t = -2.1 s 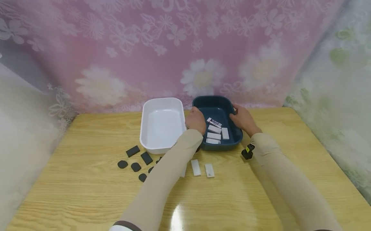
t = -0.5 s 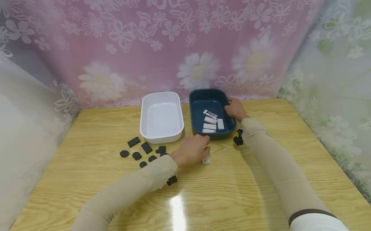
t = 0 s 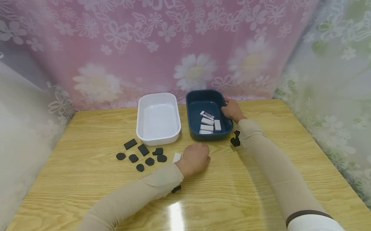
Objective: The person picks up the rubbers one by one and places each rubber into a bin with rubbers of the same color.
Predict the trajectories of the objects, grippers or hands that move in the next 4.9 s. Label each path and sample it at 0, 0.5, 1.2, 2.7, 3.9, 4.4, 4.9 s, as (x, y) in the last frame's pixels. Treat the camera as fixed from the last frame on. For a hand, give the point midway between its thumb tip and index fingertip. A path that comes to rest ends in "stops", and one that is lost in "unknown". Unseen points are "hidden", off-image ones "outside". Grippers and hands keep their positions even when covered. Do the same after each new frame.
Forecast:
left hand: (209, 156) (209, 155) (210, 158) (206, 120) (205, 123) (203, 122) (194, 147)

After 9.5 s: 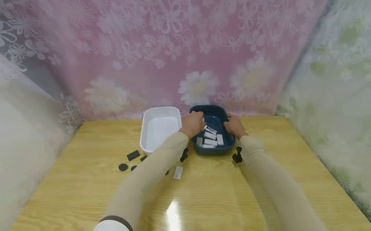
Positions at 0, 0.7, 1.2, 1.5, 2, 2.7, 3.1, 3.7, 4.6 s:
white rectangular eraser: (203, 120) hidden hidden hidden hidden hidden hidden (197, 130) (197, 130)
left hand: (207, 122) (207, 124) (205, 124) (205, 127) (206, 128) (205, 130) (207, 130) (192, 140) (185, 173)

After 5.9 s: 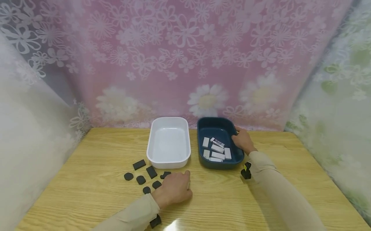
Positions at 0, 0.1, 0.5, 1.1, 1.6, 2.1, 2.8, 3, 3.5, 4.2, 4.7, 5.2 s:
white eraser with small mark: hidden hidden hidden (191, 177) (202, 154) (209, 142) (218, 140) (218, 141) hidden hidden hidden hidden
left hand: (190, 185) (191, 185) (191, 185) (195, 177) (205, 154) (213, 143) (222, 142) (221, 144) (220, 145) (221, 144) (221, 144) (219, 136)

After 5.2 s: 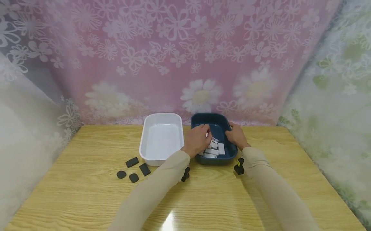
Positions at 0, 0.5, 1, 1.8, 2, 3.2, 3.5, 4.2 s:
left hand: (213, 132) (193, 127) (174, 123) (152, 124) (148, 125) (148, 132) stops
right hand: (231, 125) (230, 126) (234, 122) (207, 119) (194, 123) (179, 129) stops

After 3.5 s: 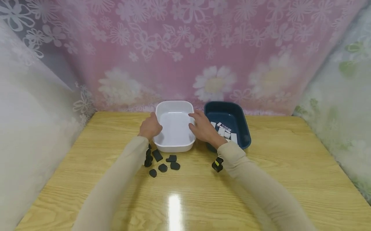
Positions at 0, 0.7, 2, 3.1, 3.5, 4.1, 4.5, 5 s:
right hand: (193, 119) (194, 121) (189, 134) (185, 149) (180, 164) (177, 168) (178, 170) (179, 172)

